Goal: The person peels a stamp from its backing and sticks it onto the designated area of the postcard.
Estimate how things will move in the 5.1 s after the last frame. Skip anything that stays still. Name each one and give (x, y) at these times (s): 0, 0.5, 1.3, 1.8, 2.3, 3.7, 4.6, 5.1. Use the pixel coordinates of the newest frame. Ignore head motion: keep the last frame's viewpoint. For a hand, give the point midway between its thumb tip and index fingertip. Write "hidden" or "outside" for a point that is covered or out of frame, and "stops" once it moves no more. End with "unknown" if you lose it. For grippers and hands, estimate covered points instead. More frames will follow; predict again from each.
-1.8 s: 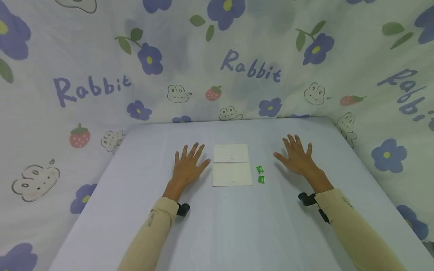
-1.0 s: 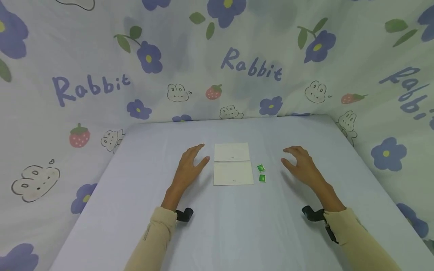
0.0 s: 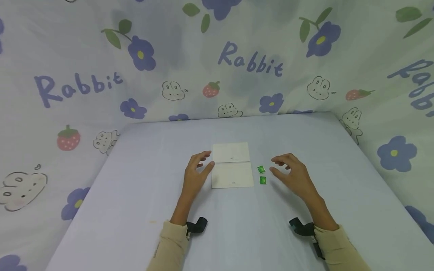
small green stamp: (262, 180) (262, 180) (262, 180) (262, 179) (263, 179) (262, 173) stops
left hand: (204, 157) (206, 160) (209, 161) (210, 162) (212, 164) (216, 166) (222, 169) (229, 172)
right hand: (265, 166) (259, 171) (257, 175) (257, 176) (257, 177) (260, 172) stops

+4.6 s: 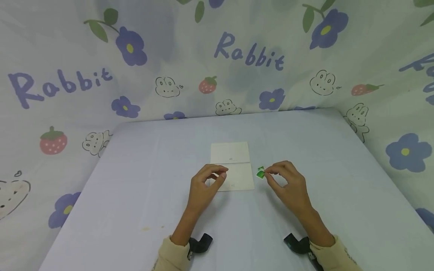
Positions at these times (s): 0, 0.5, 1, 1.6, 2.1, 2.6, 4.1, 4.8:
small green stamp: (260, 174) (259, 174) (258, 174) (255, 176) (252, 180) (249, 181) (245, 183) (246, 184)
left hand: (219, 173) (226, 176) (234, 180) (241, 185) (242, 185) (240, 184) (236, 183) (236, 186)
right hand: (260, 175) (259, 175) (259, 175) (255, 176) (252, 180) (249, 182) (244, 186) (244, 186)

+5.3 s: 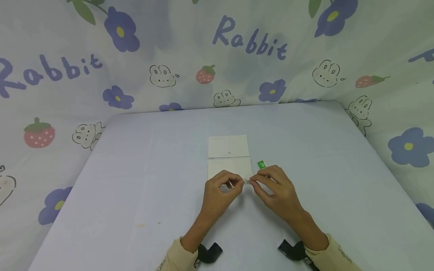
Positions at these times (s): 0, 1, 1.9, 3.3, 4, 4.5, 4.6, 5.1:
small white stamp backing paper: hidden (252, 179) (259, 170) (257, 178) (257, 181) (256, 181) (256, 181) hidden
right hand: (245, 182) (249, 178) (256, 172) (254, 179) (254, 182) (253, 181) (252, 180) (247, 180)

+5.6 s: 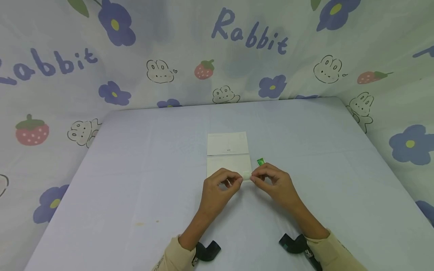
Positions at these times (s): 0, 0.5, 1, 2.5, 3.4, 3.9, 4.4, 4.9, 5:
small green stamp: (246, 178) (249, 175) (247, 176) (249, 175) (251, 171) (253, 167) (255, 160) (255, 153) (255, 152)
left hand: (234, 181) (235, 178) (235, 179) (226, 171) (202, 151) (201, 147) (202, 150) stops
right hand: (245, 181) (248, 180) (246, 181) (246, 176) (249, 172) (250, 169) (253, 162) (253, 154) (252, 154)

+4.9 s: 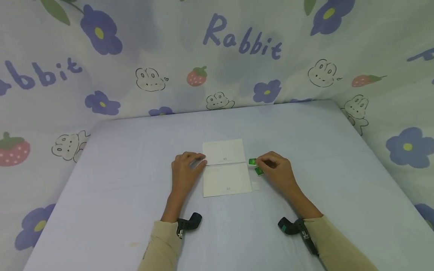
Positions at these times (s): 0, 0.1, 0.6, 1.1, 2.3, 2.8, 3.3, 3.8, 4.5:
small green stamp: (252, 162) (252, 161) (251, 160) (251, 159) (247, 152) (246, 150) (245, 148) (243, 146) (242, 144)
right hand: (250, 163) (250, 163) (249, 162) (249, 160) (245, 153) (244, 151) (243, 149) (241, 147) (240, 144)

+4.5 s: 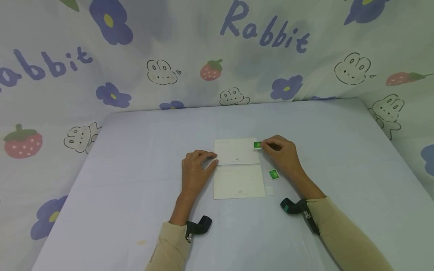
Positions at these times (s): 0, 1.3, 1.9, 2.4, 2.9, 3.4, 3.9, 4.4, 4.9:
right hand: (255, 145) (251, 141) (250, 141) (249, 143) (252, 137) (248, 141) (246, 142) stops

